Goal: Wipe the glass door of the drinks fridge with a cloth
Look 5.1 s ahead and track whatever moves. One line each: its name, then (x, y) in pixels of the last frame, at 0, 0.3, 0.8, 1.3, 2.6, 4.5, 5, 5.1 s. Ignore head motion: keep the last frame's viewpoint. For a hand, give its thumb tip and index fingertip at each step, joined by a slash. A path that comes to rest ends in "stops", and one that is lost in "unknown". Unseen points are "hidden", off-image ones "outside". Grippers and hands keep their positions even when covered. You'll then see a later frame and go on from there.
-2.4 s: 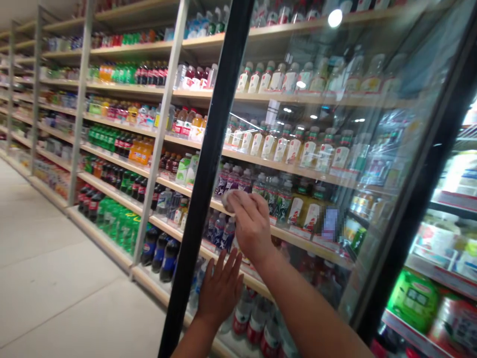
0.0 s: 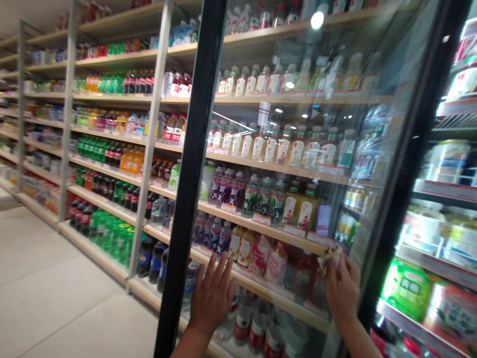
crumpled beige cloth: (305, 265) (303, 269) (263, 265) (224, 263) (235, 239) (269, 193) (263, 168) (260, 172)
left hand: (236, 278)/(231, 259) (236, 279)/(231, 260) (235, 279)/(232, 260) (236, 296)/(247, 281) (227, 256)/(236, 239) (258, 212)/(271, 195) (258, 194)/(267, 171) unknown

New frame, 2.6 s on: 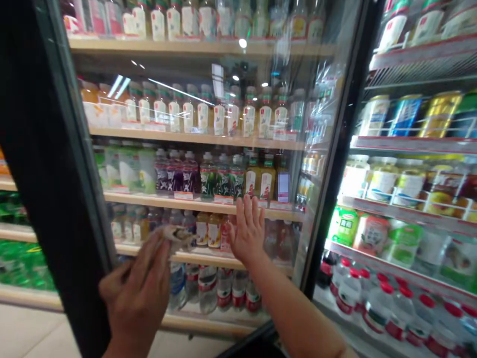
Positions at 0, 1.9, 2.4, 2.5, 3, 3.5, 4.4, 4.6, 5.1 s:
crumpled beige cloth: (175, 238) (209, 174) (187, 141) (184, 148) (172, 178) (145, 200) (208, 189) (215, 177) (230, 183)
left hand: (170, 259)/(170, 241) (199, 200)/(210, 175) (188, 177)/(194, 145) unknown
right hand: (229, 223)/(240, 200) (240, 199)/(251, 176) (241, 199)/(251, 177) (242, 200)/(251, 177) (242, 201)/(253, 177) (242, 200)/(253, 177) (243, 201)/(252, 177) (242, 202)/(252, 178) (222, 232)/(229, 202)

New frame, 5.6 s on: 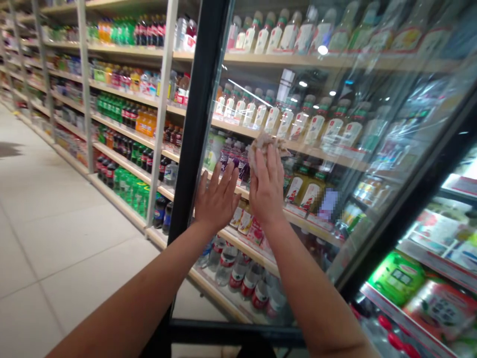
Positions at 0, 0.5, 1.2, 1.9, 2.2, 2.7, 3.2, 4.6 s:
crumpled beige cloth: (268, 148) (243, 136) (291, 150) (323, 173) (335, 202) (397, 186) (388, 163) (224, 139)
left hand: (239, 193)/(239, 169) (238, 196)/(237, 172) (239, 196)/(235, 172) (238, 196)/(236, 171) (238, 196)/(236, 171) (239, 198)/(236, 173) (240, 198)/(236, 173) (238, 213)/(245, 203)
right hand: (254, 176)/(257, 152) (236, 163)/(231, 139) (283, 177)/(283, 152) (307, 192)/(316, 173) (320, 210)/(333, 194) (380, 192)/(395, 182) (372, 168)/(385, 159) (224, 160)/(213, 141)

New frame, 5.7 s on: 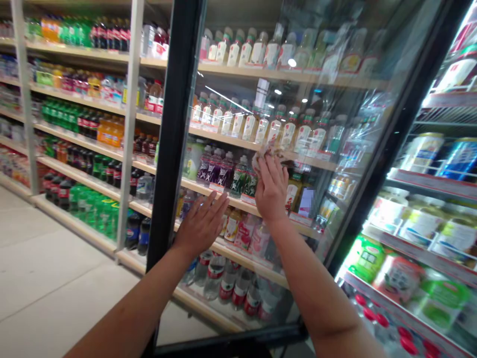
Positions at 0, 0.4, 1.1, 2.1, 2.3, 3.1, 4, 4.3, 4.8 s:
crumpled beige cloth: (270, 158) (287, 165) (314, 192) (322, 163) (313, 139) (218, 121) (242, 144) (268, 142) (281, 169)
right hand: (263, 180)/(257, 160) (281, 185)/(277, 167) (304, 207)/(306, 193) (318, 169)/(321, 156) (306, 160)/(305, 144) (218, 149)/(203, 128) (239, 168)/(228, 148) (261, 168)/(252, 148) (279, 185)/(271, 168)

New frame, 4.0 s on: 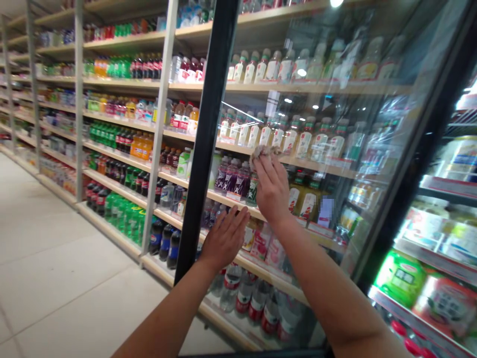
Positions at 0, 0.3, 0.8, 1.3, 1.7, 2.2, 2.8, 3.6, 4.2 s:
crumpled beige cloth: (265, 156) (290, 153) (303, 178) (320, 198) (349, 219) (343, 197) (337, 170) (229, 146) (225, 179)
left hand: (243, 231)/(249, 214) (243, 231)/(249, 214) (243, 231)/(251, 214) (242, 230)/(250, 213) (243, 232)/(249, 213) (244, 233)/(248, 216) (244, 233)/(249, 216) (240, 232)/(244, 216) (239, 202)/(235, 182)
right hand: (261, 179)/(251, 160) (283, 178)/(274, 159) (300, 195)/(292, 178) (317, 212)/(311, 197) (341, 229)/(343, 214) unknown

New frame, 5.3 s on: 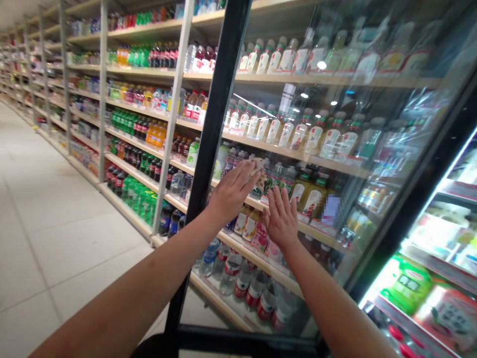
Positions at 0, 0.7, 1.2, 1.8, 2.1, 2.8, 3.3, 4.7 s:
crumpled beige cloth: (256, 170) (261, 156) (267, 172) (253, 180) (244, 176) (237, 161) (239, 162) (242, 185)
left hand: (246, 182)/(260, 167) (255, 180)/(268, 159) (255, 187)/(269, 170) (243, 198)/(257, 179) (237, 192)/(247, 170) (238, 181)/(241, 159) (238, 184)/(243, 161) (227, 210)/(221, 184)
right hand: (265, 210)/(268, 191) (264, 211)/(267, 192) (265, 210)/(266, 192) (266, 214)/(267, 196) (267, 215)/(267, 196) (269, 218)/(268, 198) (241, 267)/(257, 244) (232, 212)/(238, 185)

